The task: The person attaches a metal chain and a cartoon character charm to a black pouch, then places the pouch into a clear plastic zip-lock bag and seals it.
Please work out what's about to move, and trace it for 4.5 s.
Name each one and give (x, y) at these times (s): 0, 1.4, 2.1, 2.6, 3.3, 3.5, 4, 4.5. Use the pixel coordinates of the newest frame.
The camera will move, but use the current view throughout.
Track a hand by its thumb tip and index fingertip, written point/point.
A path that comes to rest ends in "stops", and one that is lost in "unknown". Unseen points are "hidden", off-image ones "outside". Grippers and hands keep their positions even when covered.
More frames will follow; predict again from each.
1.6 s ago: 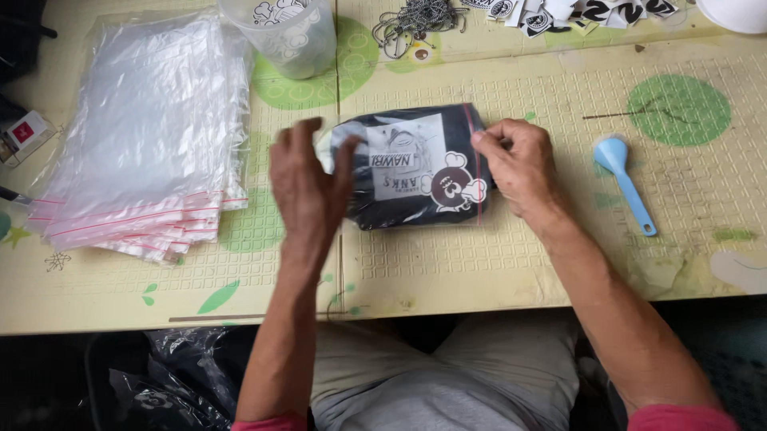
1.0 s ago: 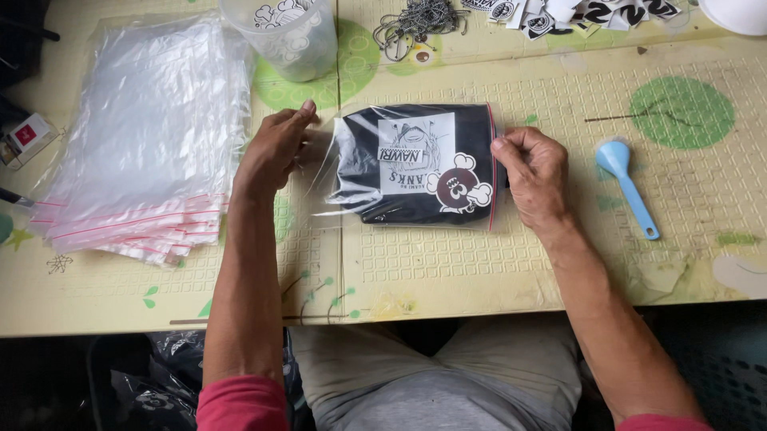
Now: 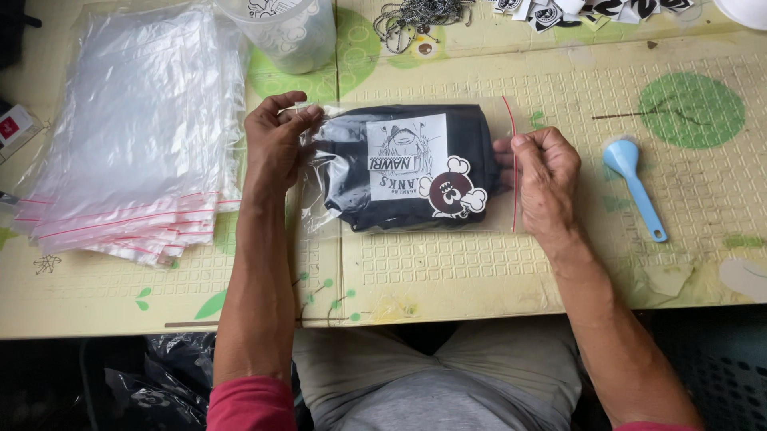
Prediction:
black pouch with label and cartoon charm: (404, 166) (376, 162) (374, 158) stops
clear zip-lock bag with red seal: (410, 168) (394, 163) (392, 160) stops
left hand: (317, 103)/(305, 97) (332, 132)/(308, 110) (319, 113)/(306, 107) (324, 109)/(279, 77) (316, 109)/(295, 85) (315, 109)/(294, 86) (299, 100)/(286, 88) (317, 143)/(276, 96)
right hand: (517, 134)/(512, 146) (488, 126)/(488, 128) (463, 138)/(473, 126) (509, 119)/(537, 97) (458, 147)/(454, 157) (460, 158)/(466, 169) (468, 159)/(464, 158) (466, 161)/(474, 147)

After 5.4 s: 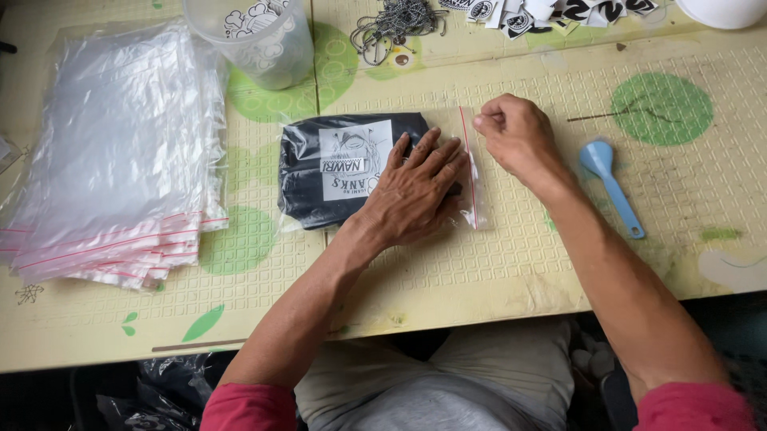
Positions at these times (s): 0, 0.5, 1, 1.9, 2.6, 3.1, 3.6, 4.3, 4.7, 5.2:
left hand: (454, 202)/(463, 161) (455, 203)/(463, 160) (450, 193)/(461, 160) (450, 195)/(461, 160) (452, 196)/(459, 160) (450, 194)/(460, 159) (437, 128)/(428, 109) (451, 100)/(448, 85) (451, 102)/(443, 92) (450, 105)/(440, 91)
right hand: (477, 121)/(483, 115) (457, 113)/(464, 110) (454, 98)/(472, 86) (457, 119)/(476, 106) (457, 107)/(474, 98) (455, 122)/(473, 110) (459, 122)/(475, 110) (452, 106)/(473, 108) (458, 113)/(473, 102) (456, 122)/(472, 113)

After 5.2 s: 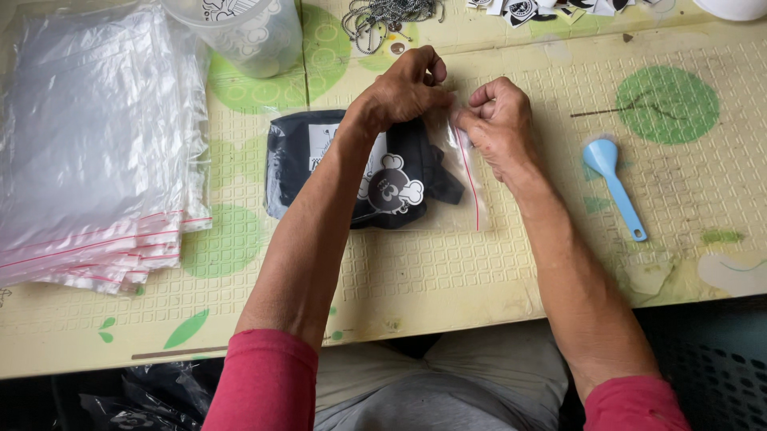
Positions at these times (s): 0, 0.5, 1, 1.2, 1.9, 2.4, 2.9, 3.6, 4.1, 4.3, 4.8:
left hand: (449, 95)/(439, 80) (453, 101)/(443, 82) (454, 102)/(445, 81) (454, 101)/(445, 82) (455, 100)/(447, 82) (457, 100)/(447, 83) (456, 103)/(447, 85) (457, 103)/(447, 86) (458, 102)/(446, 85) (458, 101)/(448, 84) (462, 114)/(456, 88)
right hand: (455, 114)/(473, 104) (457, 120)/(479, 110) (459, 129)/(480, 118) (457, 134)/(480, 127) (462, 149)/(486, 144) (467, 167)/(488, 160) (477, 178)/(492, 174) (478, 195)/(496, 189) (476, 204)/(492, 203) (486, 214)/(500, 211) (482, 216)/(495, 212)

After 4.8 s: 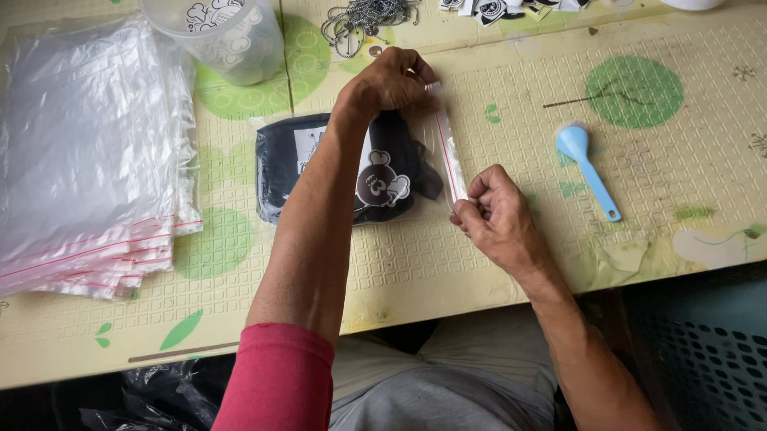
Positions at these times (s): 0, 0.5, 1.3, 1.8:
left hand: (437, 109)/(431, 85) (435, 87)/(434, 83) (438, 89)/(434, 84) (431, 95)/(433, 89)
right hand: (460, 204)/(472, 199) (470, 163)/(483, 161) (449, 138)/(450, 153) (461, 209)/(466, 230)

